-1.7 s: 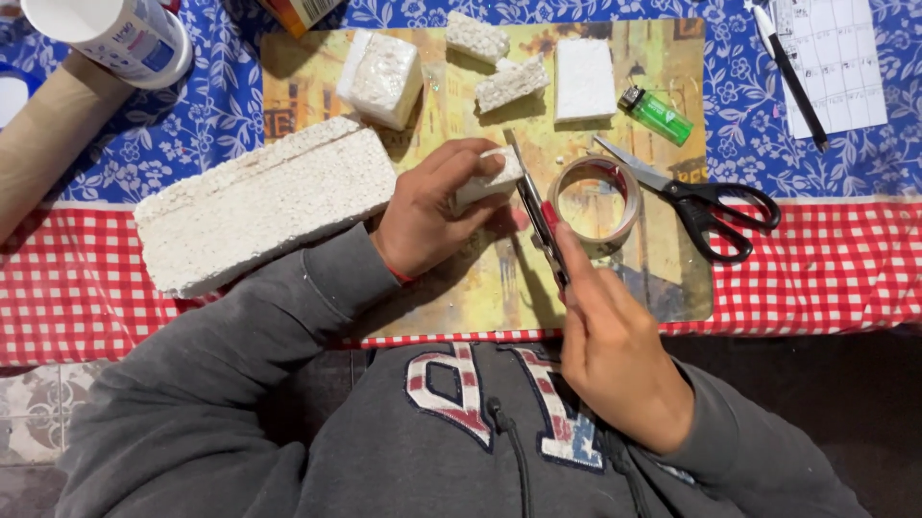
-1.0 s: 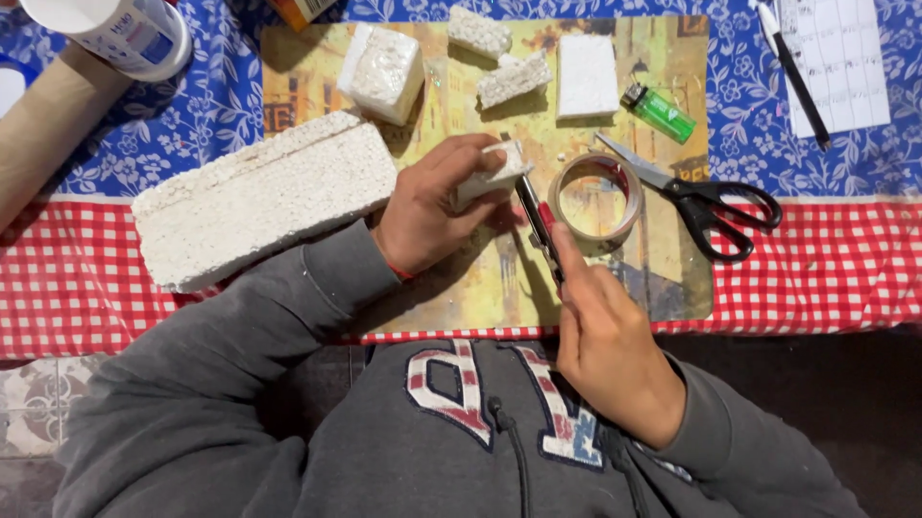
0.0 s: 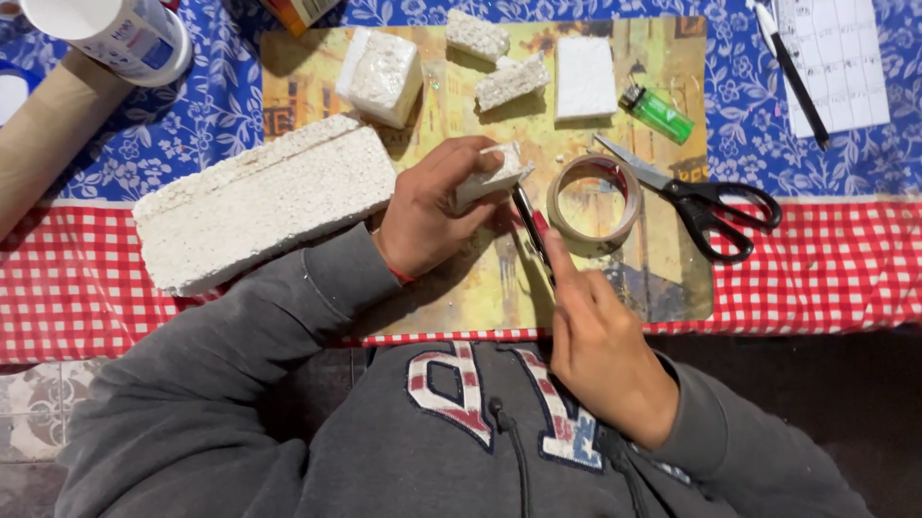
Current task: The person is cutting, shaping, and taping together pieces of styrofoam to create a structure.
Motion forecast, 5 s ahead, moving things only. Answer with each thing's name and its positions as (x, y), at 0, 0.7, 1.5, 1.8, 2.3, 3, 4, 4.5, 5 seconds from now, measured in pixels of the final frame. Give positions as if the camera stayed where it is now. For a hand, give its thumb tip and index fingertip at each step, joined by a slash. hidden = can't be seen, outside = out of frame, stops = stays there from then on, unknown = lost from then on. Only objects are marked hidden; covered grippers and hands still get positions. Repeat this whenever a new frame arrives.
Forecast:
red-handled utility knife: (540, 242) (540, 241) (548, 249) (622, 259) (560, 263) (546, 258) stops
thick square styrofoam block: (493, 173) (492, 171) (485, 174) (473, 171) (468, 231) (513, 231) (474, 231) (473, 208) (457, 220)
flat white styrofoam rectangle: (585, 78) (585, 78) (585, 78) (585, 78) (585, 78) (585, 78) (585, 78) (581, 75) (490, 223)
left hand: (497, 203)/(496, 155) (494, 201)/(493, 157) (487, 202)/(487, 158) (481, 204)/(464, 125) (443, 169)/(507, 144) (525, 246)/(532, 182) (426, 148)/(511, 199) (424, 142)/(517, 171) (420, 164)/(517, 173)
right hand: (564, 308)/(555, 237) (563, 310)/(553, 234) (573, 319)/(562, 246) (637, 305)/(632, 240) (577, 302)/(583, 236) (513, 274)/(552, 162) (495, 280)/(486, 163) (572, 130)/(576, 9) (489, 279)/(479, 157)

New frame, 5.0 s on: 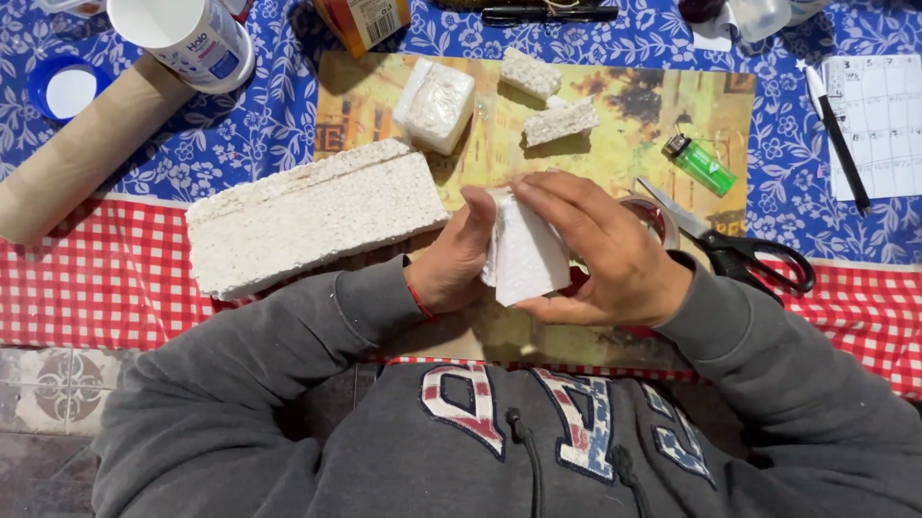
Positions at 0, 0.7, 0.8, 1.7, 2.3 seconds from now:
flat white styrofoam rectangle: (529, 250) (529, 272) (530, 273) (536, 279) (523, 265)
left hand: (465, 191)/(551, 206) (486, 256)/(550, 214) (491, 263)/(553, 206) (539, 326)/(571, 225) (541, 296)/(541, 218)
right hand: (520, 303)/(522, 189) (509, 316)/(526, 214) (510, 312)/(527, 220) (525, 303)/(528, 256) (569, 335)/(581, 161)

